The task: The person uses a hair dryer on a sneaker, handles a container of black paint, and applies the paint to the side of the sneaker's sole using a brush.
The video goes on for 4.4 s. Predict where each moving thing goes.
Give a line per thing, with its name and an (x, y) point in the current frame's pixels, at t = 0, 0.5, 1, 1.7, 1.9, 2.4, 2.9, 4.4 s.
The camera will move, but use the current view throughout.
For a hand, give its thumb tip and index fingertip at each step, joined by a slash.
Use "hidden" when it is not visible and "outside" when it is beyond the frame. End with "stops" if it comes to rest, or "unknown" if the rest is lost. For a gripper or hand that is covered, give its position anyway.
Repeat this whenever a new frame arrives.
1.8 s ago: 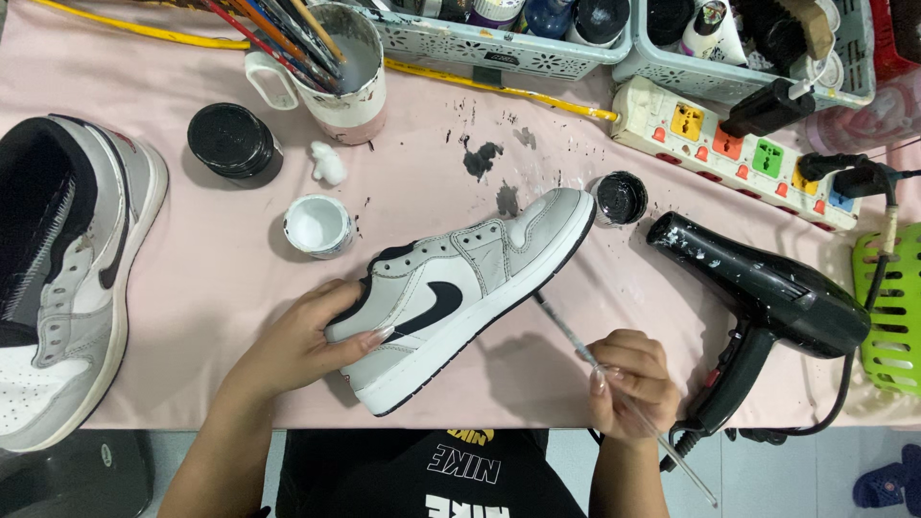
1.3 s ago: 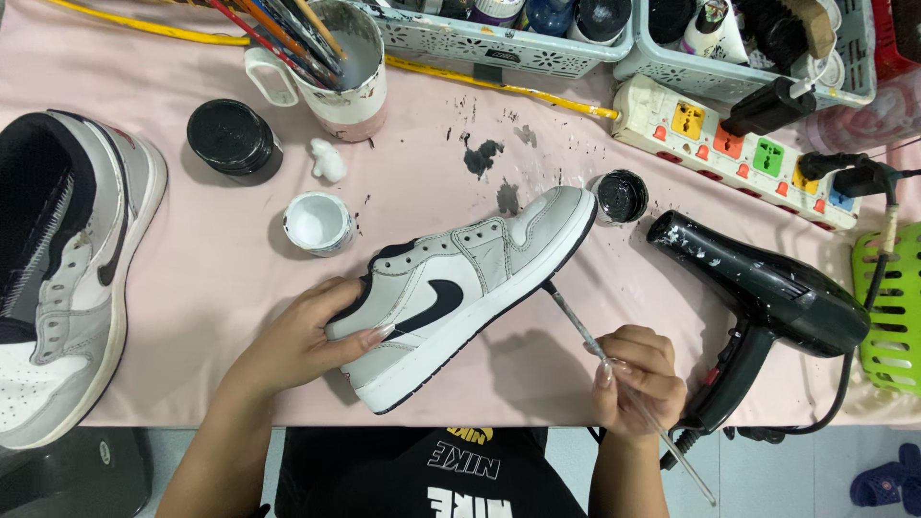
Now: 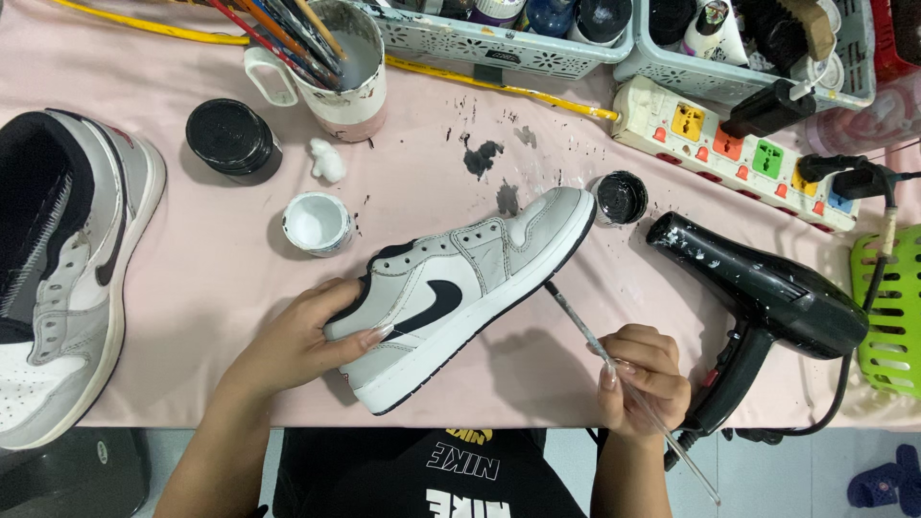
long silver paintbrush: (633, 393) (635, 388) (634, 390) (628, 396) (632, 392) (624, 398) (642, 383) (698, 375)
right hand: (604, 358)/(628, 366) (606, 355)/(629, 364) (599, 357)/(623, 362) (590, 365)/(614, 371) (602, 358)/(625, 366) (590, 367)/(611, 373) (608, 350)/(630, 357) (678, 350)/(698, 354)

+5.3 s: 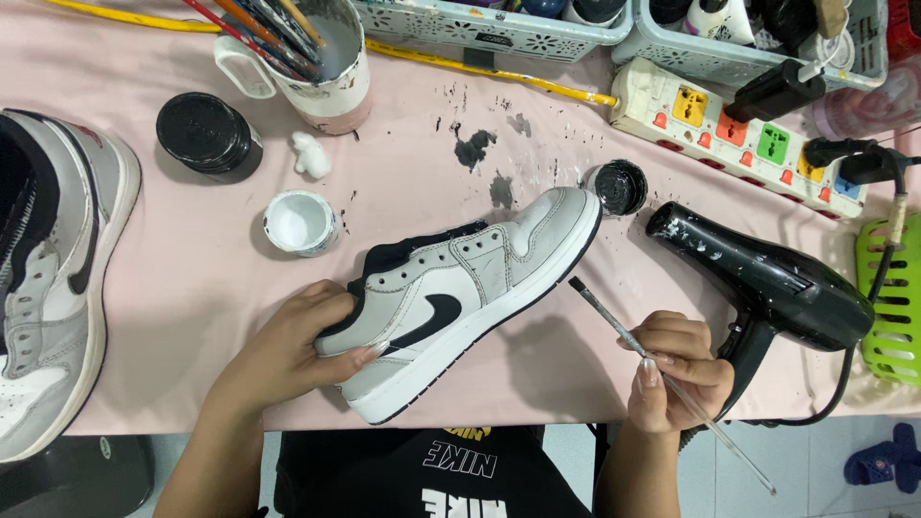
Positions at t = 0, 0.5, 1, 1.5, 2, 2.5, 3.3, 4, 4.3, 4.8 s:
long silver paintbrush: (672, 386) (661, 388) (660, 391) (661, 393) (741, 272) (728, 265) (706, 339) (702, 344) (714, 347) (706, 348)
left hand: (373, 362)/(347, 329) (374, 359)/(351, 331) (370, 358)/(347, 328) (369, 356)/(349, 325) (371, 350)/(344, 322) (363, 343)/(353, 326) (352, 341)/(337, 319) stops
right hand: (646, 353)/(664, 361) (629, 356)/(650, 365) (627, 354)/(647, 365) (627, 352)/(646, 365) (698, 241)/(708, 254) (657, 216)/(671, 223) (678, 313)/(700, 320) (668, 313)/(691, 321) (678, 312)/(703, 322) (665, 310)/(691, 321)

